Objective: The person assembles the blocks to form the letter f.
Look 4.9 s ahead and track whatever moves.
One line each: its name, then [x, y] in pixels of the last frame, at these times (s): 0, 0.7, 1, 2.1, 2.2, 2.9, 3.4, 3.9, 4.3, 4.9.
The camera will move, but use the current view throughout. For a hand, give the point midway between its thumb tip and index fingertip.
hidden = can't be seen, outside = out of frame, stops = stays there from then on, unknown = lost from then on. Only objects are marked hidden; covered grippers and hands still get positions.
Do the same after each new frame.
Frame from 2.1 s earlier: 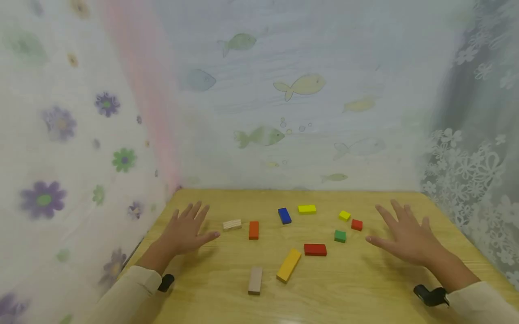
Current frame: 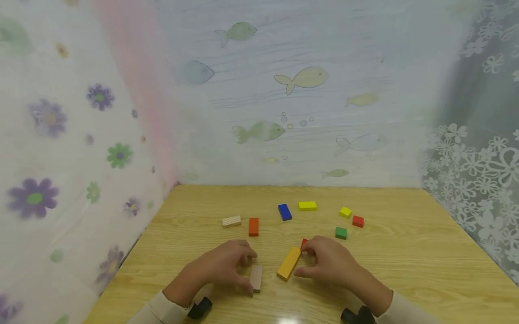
plain tan wooden block: [256, 278] [256, 278] [256, 278] [268, 279] [270, 279] [274, 280] stops
long golden-yellow block: [289, 263] [289, 263] [289, 262] [288, 252] [287, 252] [279, 248] stops
left hand: [254, 274] [252, 280] [252, 281] [263, 281] [264, 281] [268, 283] [267, 283] [265, 285] [263, 285] [267, 284]
right hand: [294, 262] [289, 258] [287, 264] [287, 253] [286, 252] [278, 247] [275, 248] stops

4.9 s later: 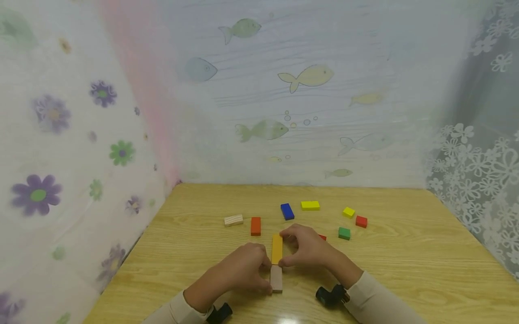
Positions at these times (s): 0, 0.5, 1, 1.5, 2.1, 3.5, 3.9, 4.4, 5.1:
left hand: [270, 284] [270, 283] [270, 284] [270, 285] [275, 290] [265, 261] [261, 247] [256, 234] [252, 229]

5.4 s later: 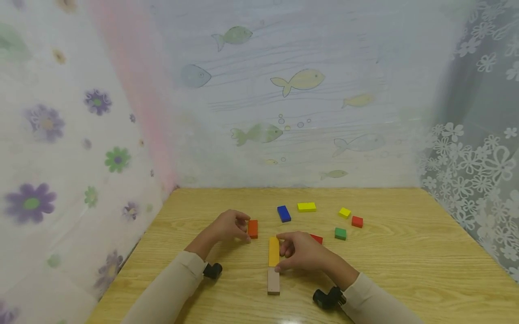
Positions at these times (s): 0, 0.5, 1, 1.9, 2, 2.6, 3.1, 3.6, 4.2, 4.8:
orange block: [253, 229] [253, 228] [256, 229] [268, 227] [269, 227] [272, 227] stops
left hand: [249, 229] [250, 229] [252, 230] [264, 228] [265, 228] [267, 227] stops

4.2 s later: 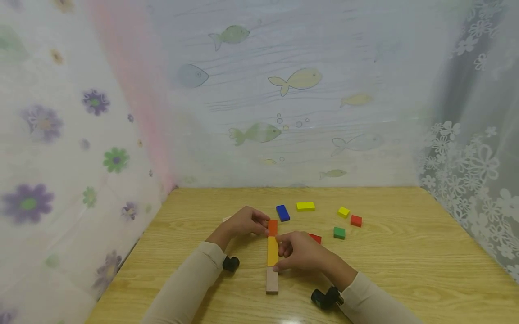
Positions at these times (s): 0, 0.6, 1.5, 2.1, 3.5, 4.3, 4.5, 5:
pale striped wooden block: [225, 219] [225, 219] [225, 219] [225, 219] [225, 219] [232, 218] [232, 218] [240, 218]
left hand: [268, 226] [268, 227] [269, 228] [268, 227] [232, 214] [231, 220] [232, 220] [240, 218]

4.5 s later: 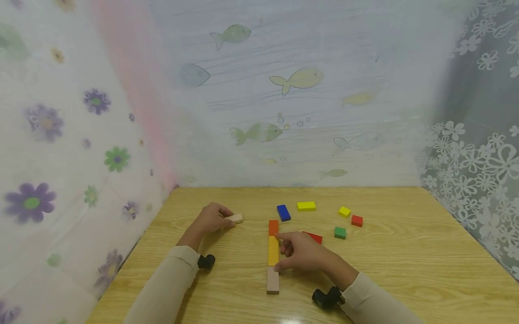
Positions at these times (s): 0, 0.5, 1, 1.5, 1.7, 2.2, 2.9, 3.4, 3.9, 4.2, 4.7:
pale striped wooden block: [234, 219] [241, 218] [251, 219] [256, 221] stops
left hand: [232, 220] [241, 218] [251, 219] [256, 223] stops

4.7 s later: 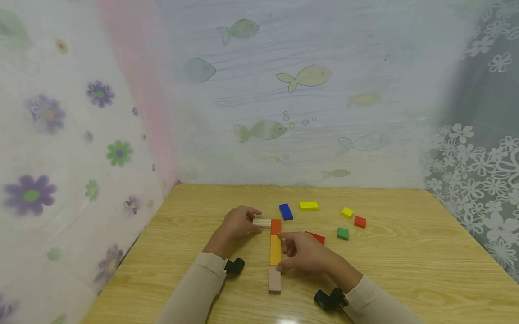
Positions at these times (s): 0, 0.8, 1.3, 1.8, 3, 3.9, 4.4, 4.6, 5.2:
long red block: [317, 237] [317, 237] [317, 237] [317, 237] [316, 243] [315, 241] [312, 231] [310, 228] [300, 226]
right hand: [274, 249] [278, 257] [278, 257] [280, 251] [309, 242] [309, 242] [305, 233] [302, 230] [295, 226]

